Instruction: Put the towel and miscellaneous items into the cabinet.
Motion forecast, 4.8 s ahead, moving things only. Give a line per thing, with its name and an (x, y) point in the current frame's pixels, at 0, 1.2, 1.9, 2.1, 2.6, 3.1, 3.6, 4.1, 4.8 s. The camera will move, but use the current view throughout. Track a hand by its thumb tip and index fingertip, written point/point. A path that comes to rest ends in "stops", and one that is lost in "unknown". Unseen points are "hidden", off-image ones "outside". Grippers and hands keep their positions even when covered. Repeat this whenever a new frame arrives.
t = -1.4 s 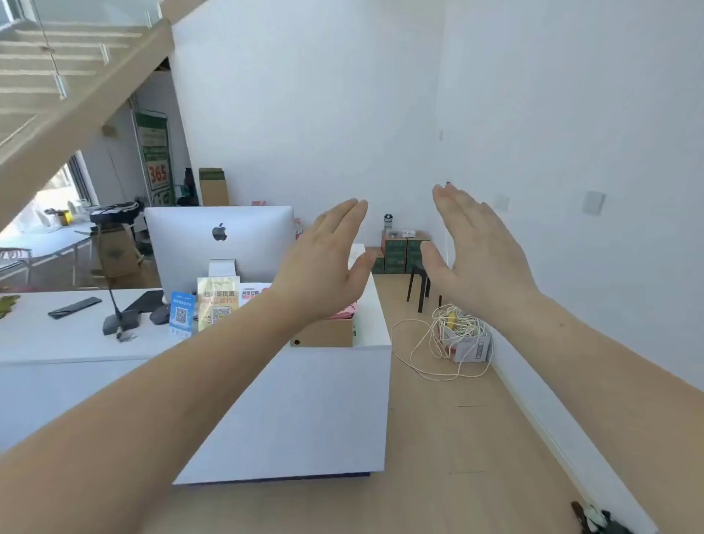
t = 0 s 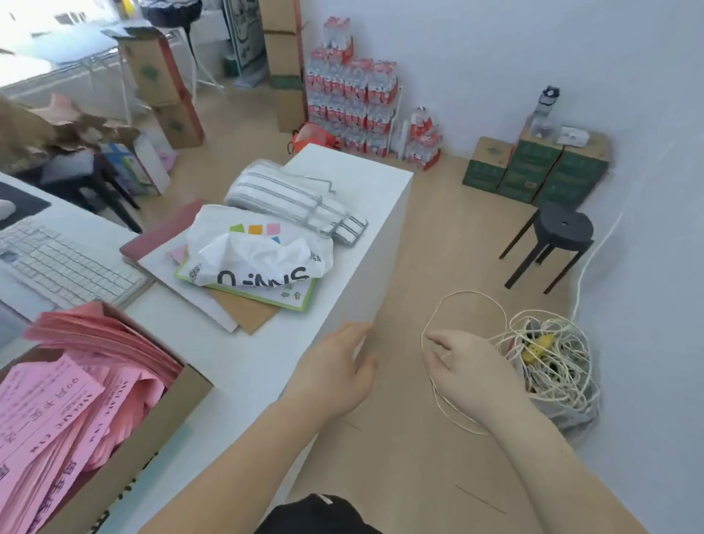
pack of white striped towels: (295, 200) (295, 200) (295, 200) (295, 200) (299, 197) (292, 190) (267, 163) (242, 162) (295, 212)
left hand: (374, 351)/(372, 320) (371, 127)/(363, 128) (331, 130)/(324, 138) (329, 128)/(325, 138) (299, 154)/(305, 172) (273, 156)/(299, 165) (247, 136)/(276, 143) (237, 141)/(254, 155) (294, 206)/(313, 209)
right hand: (425, 352)/(424, 334) (383, 116)/(376, 118) (310, 109)/(302, 117) (300, 110)/(295, 118) (274, 157)/(268, 169) (275, 166)/(274, 180) (253, 151)/(254, 155) (234, 153)/(227, 161) (264, 194)/(289, 206)

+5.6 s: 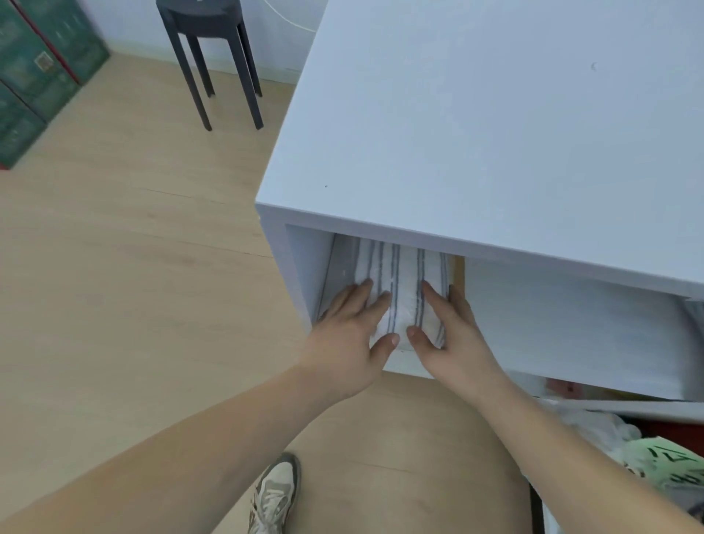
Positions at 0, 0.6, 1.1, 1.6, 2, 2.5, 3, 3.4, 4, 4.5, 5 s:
pack of white striped towels: (398, 284) (473, 310) stops
left hand: (394, 328)/(387, 288) outside/(640, 417) outside outside outside outside outside outside outside unknown
right hand: (409, 326)/(419, 280) (672, 481)/(630, 477) outside unknown

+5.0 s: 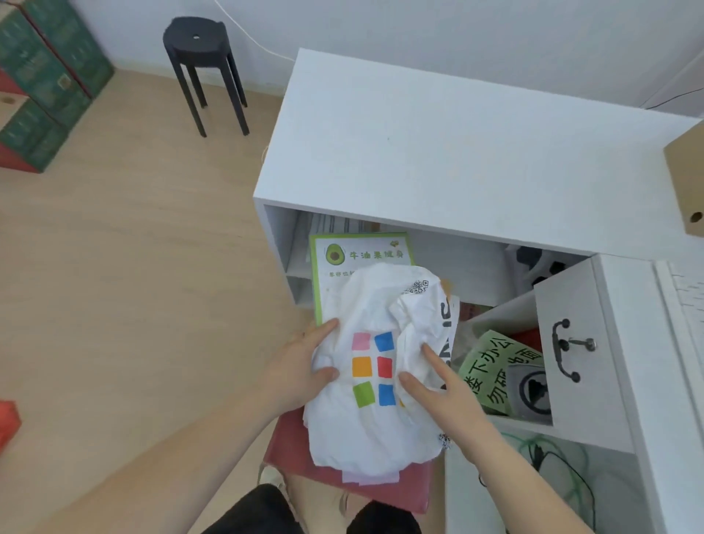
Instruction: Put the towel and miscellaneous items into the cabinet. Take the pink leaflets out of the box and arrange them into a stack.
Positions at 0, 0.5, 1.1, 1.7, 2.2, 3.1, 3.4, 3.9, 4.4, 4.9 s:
pile of white bag, papers and red folder: (372, 369) (426, 268) (422, 272) (425, 252) (430, 243) (491, 267) (491, 267) hidden hidden hidden
cardboard box of pink leaflets: (688, 176) (688, 176) (688, 176) (688, 176) (688, 176) (688, 176) (688, 176) outside outside outside
left hand: (337, 367)/(335, 315) (410, 261)/(412, 239) (401, 321)/(409, 289) (421, 296)/(414, 267) (423, 259)/(426, 242) (529, 198)/(529, 174) (668, 177)/(654, 141) outside outside (703, 139)/(700, 85)
right hand: (400, 374)/(421, 339) (435, 270)/(451, 253) (421, 289)/(445, 258) (425, 293)/(437, 263) (431, 267)/(436, 249) (542, 224)/(527, 238) outside outside outside outside

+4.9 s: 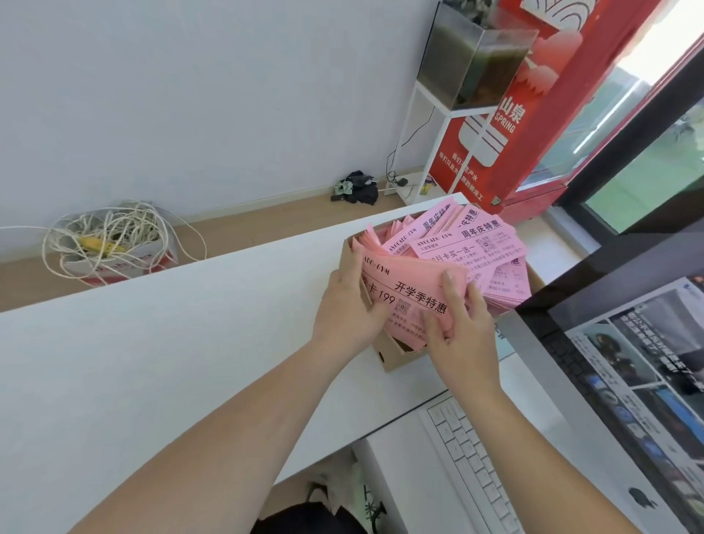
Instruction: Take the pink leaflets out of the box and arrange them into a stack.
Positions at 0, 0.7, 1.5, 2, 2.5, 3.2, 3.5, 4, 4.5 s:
cardboard box of pink leaflets: (438, 281) (248, 315) outside outside outside outside stops
left hand: (385, 303)/(361, 245) (144, 383)/(127, 320) outside outside outside outside outside outside outside
right hand: (423, 312)/(444, 274) (194, 389)/(208, 328) outside outside outside outside outside outside outside

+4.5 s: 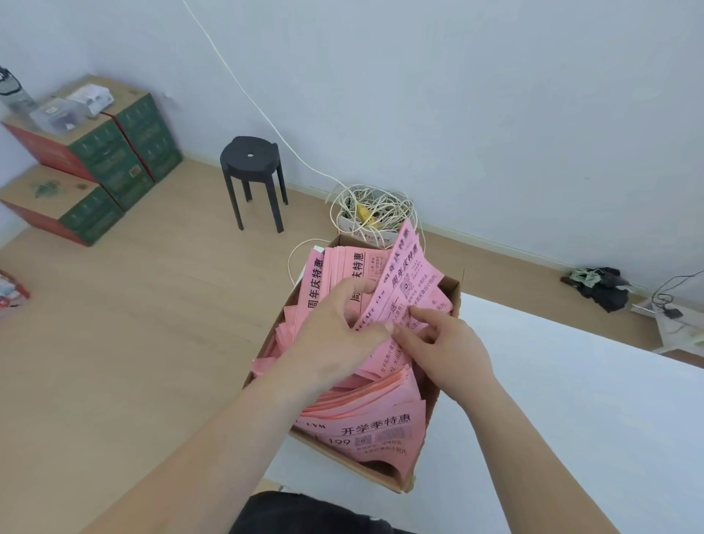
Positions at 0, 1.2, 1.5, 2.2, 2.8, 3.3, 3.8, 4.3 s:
small stack of pink leaflets: (396, 292) (608, 465) (594, 459) (595, 456) (590, 450) (562, 457) (574, 459) (566, 455)
left hand: (384, 319)/(385, 286) (531, 434)/(541, 419) (530, 433)/(533, 427) (547, 433)/(536, 413) (527, 435)/(533, 409) (501, 421)/(509, 409) (524, 453)/(540, 422) (502, 439)/(511, 428)
right hand: (391, 321)/(408, 306) (626, 483)/(641, 477) (621, 481)/(629, 458) (657, 456)/(629, 472) (604, 475)/(615, 460) (601, 476)/(621, 443) (567, 463)/(549, 460) (558, 451)/(550, 457)

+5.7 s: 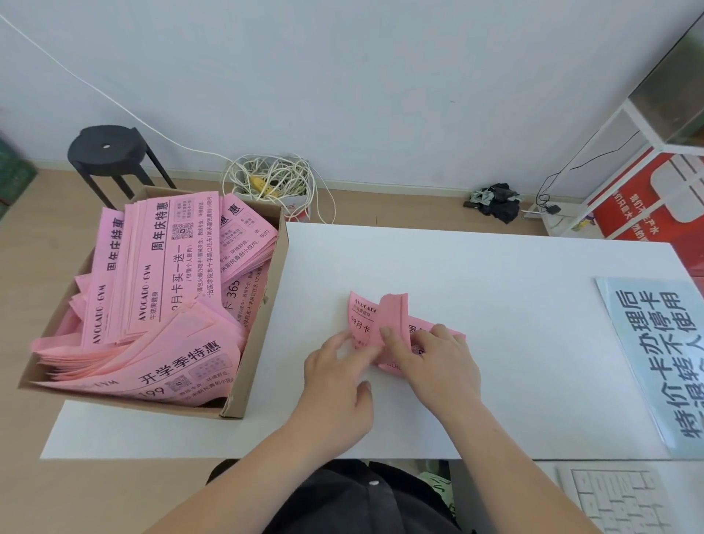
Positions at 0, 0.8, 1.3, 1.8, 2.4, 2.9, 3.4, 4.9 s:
small stack of pink leaflets: (398, 335) (396, 335) (401, 340) (415, 318) (437, 313) (425, 309) (493, 278) (545, 253)
left hand: (363, 380)/(390, 345) (357, 326)/(332, 311) (367, 342)/(372, 328) (362, 317)/(371, 298) (375, 311)/(394, 279) (366, 307)/(379, 280) (434, 265)/(441, 261) (519, 273)/(518, 223)
right hand: (387, 330)/(408, 364) (391, 353)/(396, 333) (411, 350)/(413, 324) (468, 331)/(459, 319) (487, 324)/(487, 295) (484, 324)/(470, 290) (555, 280)/(552, 269) (562, 275)/(587, 245)

